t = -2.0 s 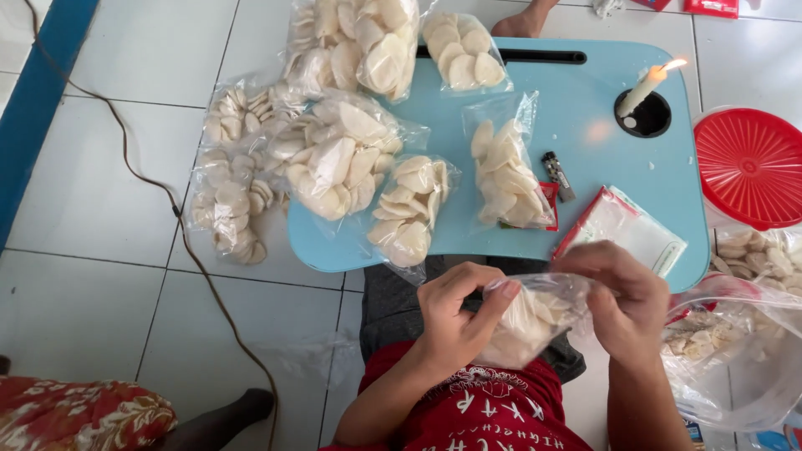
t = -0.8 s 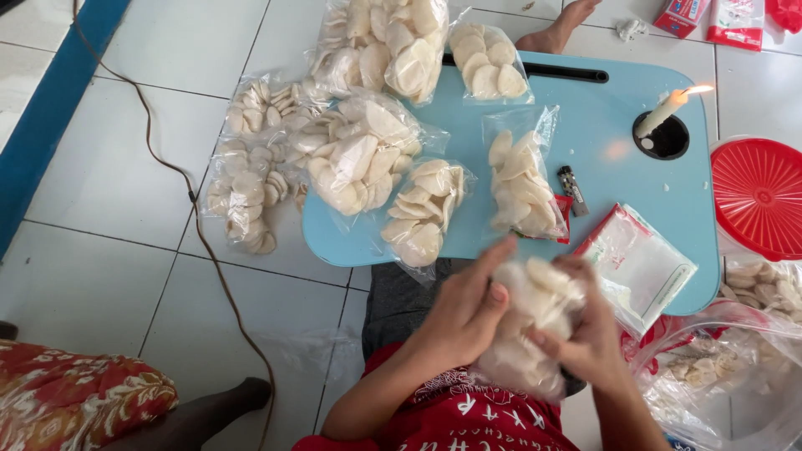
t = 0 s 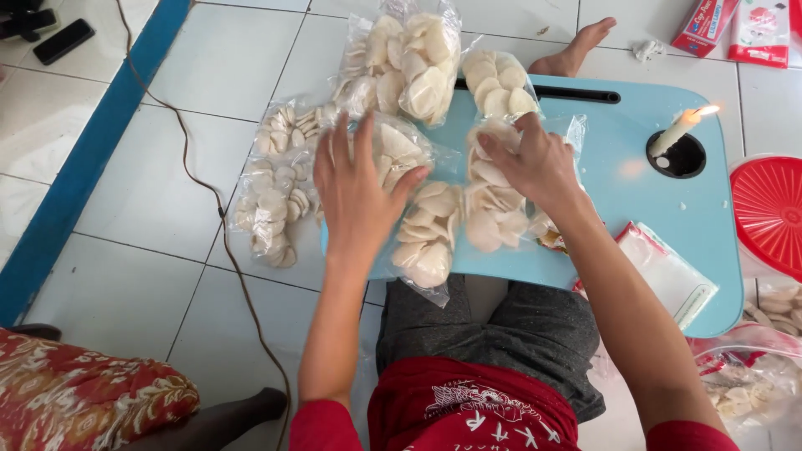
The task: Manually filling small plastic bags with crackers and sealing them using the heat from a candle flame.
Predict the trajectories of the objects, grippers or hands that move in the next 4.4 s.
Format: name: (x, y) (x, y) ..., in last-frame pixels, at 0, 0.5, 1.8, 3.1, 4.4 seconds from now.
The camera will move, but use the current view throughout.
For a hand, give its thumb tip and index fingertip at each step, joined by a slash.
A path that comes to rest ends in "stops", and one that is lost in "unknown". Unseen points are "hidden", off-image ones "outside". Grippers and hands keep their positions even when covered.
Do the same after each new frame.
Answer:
small clear bag of crackers: (495, 188) (506, 154) stops
small clear bag of crackers: (388, 157) (381, 154) (558, 280) (544, 292) (572, 258)
small clear bag of crackers: (558, 213) (558, 200) (578, 167) stops
left hand: (431, 169)/(372, 111) (401, 178)/(354, 120) (529, 286)/(529, 275) (510, 260)/(493, 214) (551, 227)/(533, 197)
right hand: (482, 139)/(518, 133) (533, 170)/(551, 158) (620, 292)/(648, 284) (627, 284)/(636, 275) (653, 230)/(671, 194)

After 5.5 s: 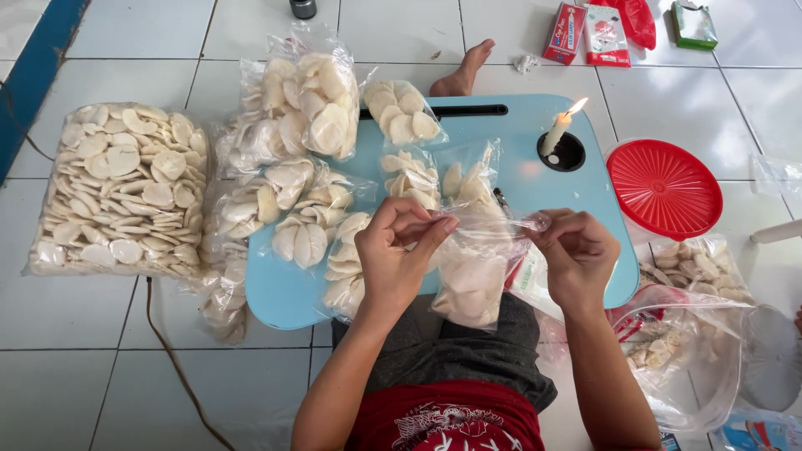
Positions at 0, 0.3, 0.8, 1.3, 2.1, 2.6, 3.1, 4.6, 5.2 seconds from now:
small clear bag of crackers: (474, 273) (475, 273) (478, 285) (507, 285) (495, 285) (498, 290) (498, 284) (504, 287) (521, 289)
left hand: (457, 224)/(431, 223) (441, 223)/(454, 216) (469, 231)/(484, 211) (479, 241)/(479, 234) (482, 247)/(486, 222) (478, 229)/(489, 223) (488, 232)/(489, 224) (507, 220)/(484, 173) (502, 239)/(494, 237)
right hand: (526, 228)/(545, 240) (524, 233)/(522, 221) (531, 253)/(531, 230) (543, 253)/(541, 245) (550, 254)/(547, 233) (554, 256)/(550, 250) (564, 261)/(567, 248) (551, 244)/(552, 247) (576, 239)/(568, 239)

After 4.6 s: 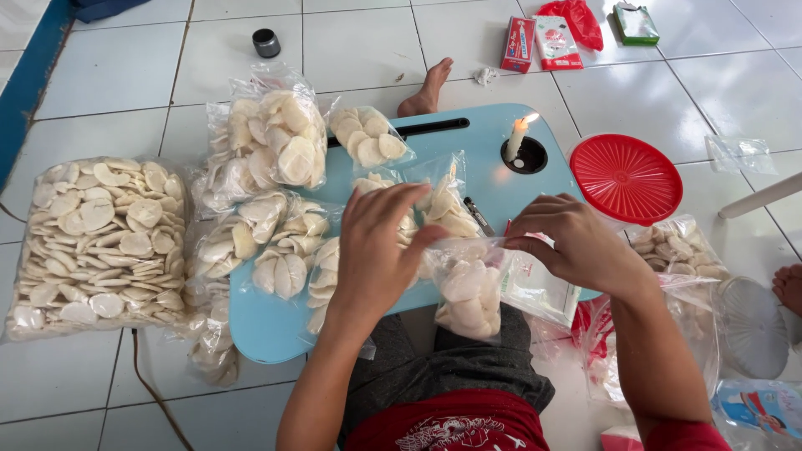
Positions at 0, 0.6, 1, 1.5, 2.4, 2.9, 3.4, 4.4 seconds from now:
small clear bag of crackers: (469, 291) (484, 291) (541, 275) (549, 194) (532, 191) (533, 183) (541, 181) (526, 176)
left hand: (453, 228)/(430, 185) (459, 246)/(453, 244) (513, 240)/(511, 234) (508, 154)/(505, 160) (484, 145)/(470, 143) (487, 134)/(476, 131) (503, 120)/(495, 119) (493, 114)/(485, 119)
right hand: (507, 244)/(509, 246) (528, 235)/(521, 236) (612, 225)/(613, 219) (564, 127)/(558, 132) (538, 133)/(556, 131) (548, 126)/(568, 127) (576, 128)/(594, 134) (562, 120)/(579, 129)

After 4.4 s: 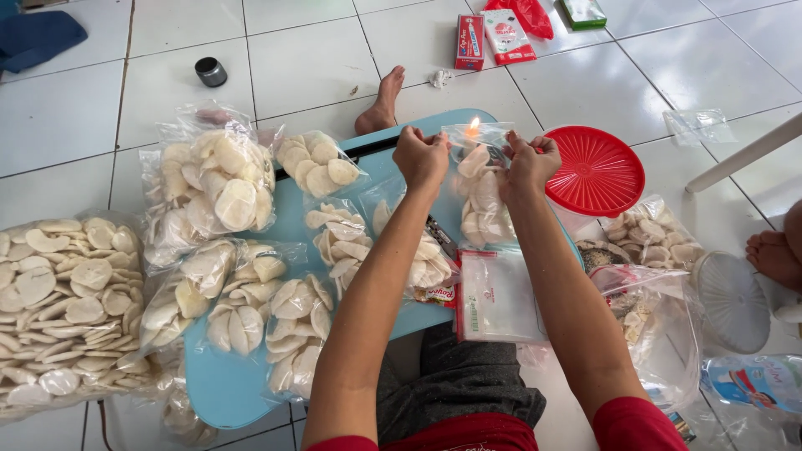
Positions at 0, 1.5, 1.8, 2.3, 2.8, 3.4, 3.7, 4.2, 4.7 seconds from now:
small clear bag of crackers: (484, 194) (490, 191) (465, 192) (466, 188) (420, 327) (470, 433) outside (381, 416) (377, 392)
left hand: (439, 134)/(432, 140) (457, 126)/(449, 132) (422, 135)/(412, 143) (401, 193)/(386, 241) (313, 387)/(281, 434) outside outside outside (309, 430)/outside
right hand: (514, 130)/(532, 139) (532, 141)/(548, 150) (509, 136)/(524, 146) (550, 188)/(581, 149) (502, 360)/(516, 352) outside outside (441, 412)/(441, 407) (389, 391)/(387, 376)

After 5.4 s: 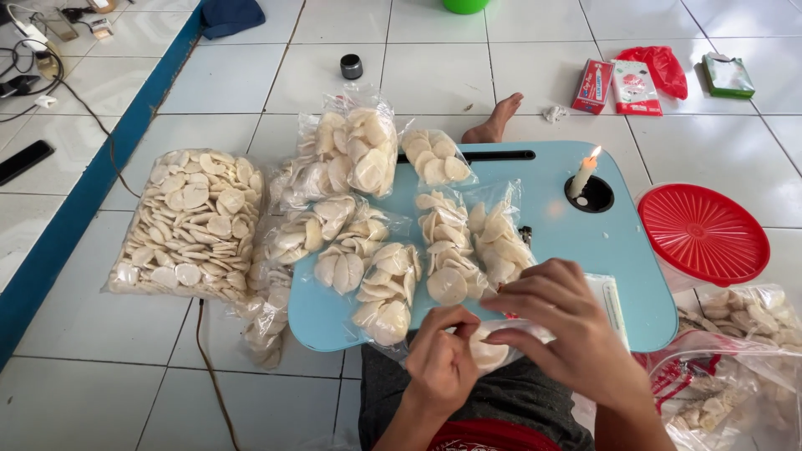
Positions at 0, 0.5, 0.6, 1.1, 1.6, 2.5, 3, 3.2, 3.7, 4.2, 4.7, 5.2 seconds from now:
small clear bag of crackers: (495, 345) (499, 357) (500, 359) (509, 350) (502, 226) (496, 248) stops
small clear bag of crackers: (387, 292) (387, 292) (387, 292) (387, 292) (387, 292) (387, 292) (380, 303) (385, 301) (393, 296) (413, 293) (401, 276) (394, 284)
small clear bag of crackers: (311, 228) (311, 228) (311, 228) (311, 228) (311, 228) (311, 228) (311, 228) (311, 228) (311, 228) (311, 228) (311, 228) (273, 234)
left hand: (472, 328)/(457, 356) (476, 345)/(450, 377) (472, 348)/(446, 380) (457, 331)/(438, 312) (406, 294)/(379, 270) (386, 242)/(369, 223) (380, 305)/(339, 277) (407, 321)/(347, 274) (399, 330)/(340, 285) (406, 343)/(343, 283) (339, 280)/(322, 248) (344, 297)/(316, 274)
right hand: (485, 345)/(484, 305) (583, 328)/(527, 269) (590, 350)/(522, 277) (510, 412)/(517, 342) (497, 240)/(524, 202) (505, 298)/(551, 240) (486, 308)/(525, 247) (479, 312)/(516, 256) (464, 305)/(483, 256) (415, 268)/(412, 242) (395, 237)/(416, 208) (351, 269)/(359, 235)

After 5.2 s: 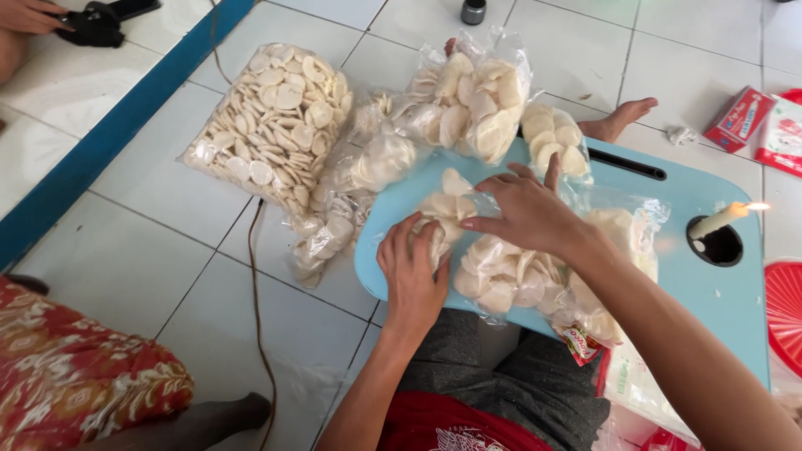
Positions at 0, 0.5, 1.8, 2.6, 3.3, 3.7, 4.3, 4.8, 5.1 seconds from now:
small clear bag of crackers: (441, 219) (421, 234) (577, 351) outside outside outside (652, 430) outside outside
small clear bag of crackers: (378, 163) (348, 190) (357, 189) stops
left hand: (450, 252)/(438, 220) (351, 190)/(306, 162) (572, 402)/(557, 314) (632, 437)/(630, 420) (618, 448)/outside (639, 440)/(630, 430) (661, 416)/(618, 388) outside (635, 439)/(644, 429)
right hand: (468, 228)/(481, 195) (444, 220)/(463, 187) (629, 367)/(650, 342) outside/(686, 442) (690, 449)/(703, 443) (706, 441)/(717, 446) (656, 433)/(666, 426) (609, 449)/(645, 444) (606, 447)/outside

